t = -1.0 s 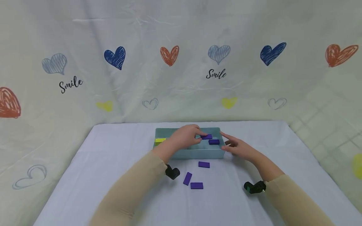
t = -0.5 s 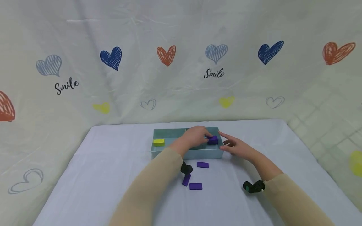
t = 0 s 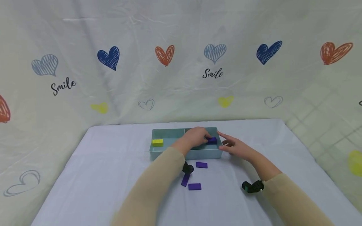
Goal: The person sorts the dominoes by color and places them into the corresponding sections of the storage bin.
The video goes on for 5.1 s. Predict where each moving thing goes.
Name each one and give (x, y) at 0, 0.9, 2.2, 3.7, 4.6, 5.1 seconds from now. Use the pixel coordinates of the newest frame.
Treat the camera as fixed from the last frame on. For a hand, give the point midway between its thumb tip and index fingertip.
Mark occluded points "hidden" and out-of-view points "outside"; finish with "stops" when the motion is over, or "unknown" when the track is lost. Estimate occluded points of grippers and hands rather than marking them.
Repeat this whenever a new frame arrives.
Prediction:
left hand: (215, 140) (215, 141) (217, 139) (195, 165) (200, 188) (198, 190)

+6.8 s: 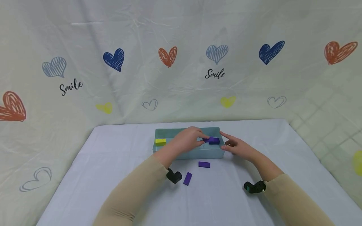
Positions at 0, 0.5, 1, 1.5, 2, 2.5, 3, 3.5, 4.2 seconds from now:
left hand: (212, 142) (216, 139) (219, 140) (218, 140) (219, 139) (218, 137) (215, 139) (205, 149) (193, 171)

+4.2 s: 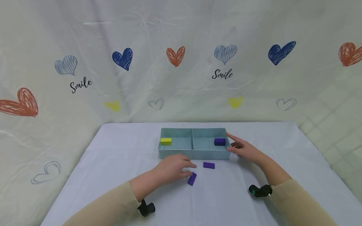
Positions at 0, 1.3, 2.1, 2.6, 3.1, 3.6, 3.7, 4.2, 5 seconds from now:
purple domino: (192, 179) (193, 178) (192, 177) (193, 171) (198, 156) (211, 142) (213, 140) (218, 137) (221, 138)
left hand: (199, 172) (200, 182) (197, 181) (196, 174) (202, 160) (213, 146) (216, 143) (222, 139) (225, 141)

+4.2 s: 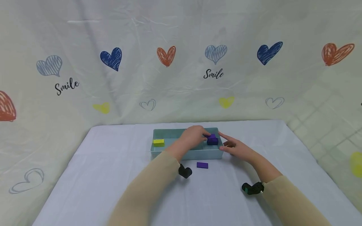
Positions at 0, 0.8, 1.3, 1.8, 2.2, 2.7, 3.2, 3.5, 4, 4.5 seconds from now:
left hand: (214, 139) (217, 140) (217, 140) (217, 140) (217, 140) (217, 138) (217, 138) (213, 140) (205, 150) (201, 162)

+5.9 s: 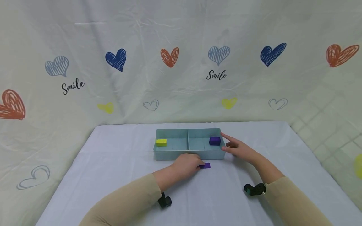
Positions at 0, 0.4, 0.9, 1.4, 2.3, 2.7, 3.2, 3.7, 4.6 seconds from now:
purple domino: (205, 165) (205, 167) (206, 162) (210, 154) (214, 136) stops
left hand: (207, 168) (207, 168) (208, 164) (211, 156) (216, 139) (216, 138) (218, 139) stops

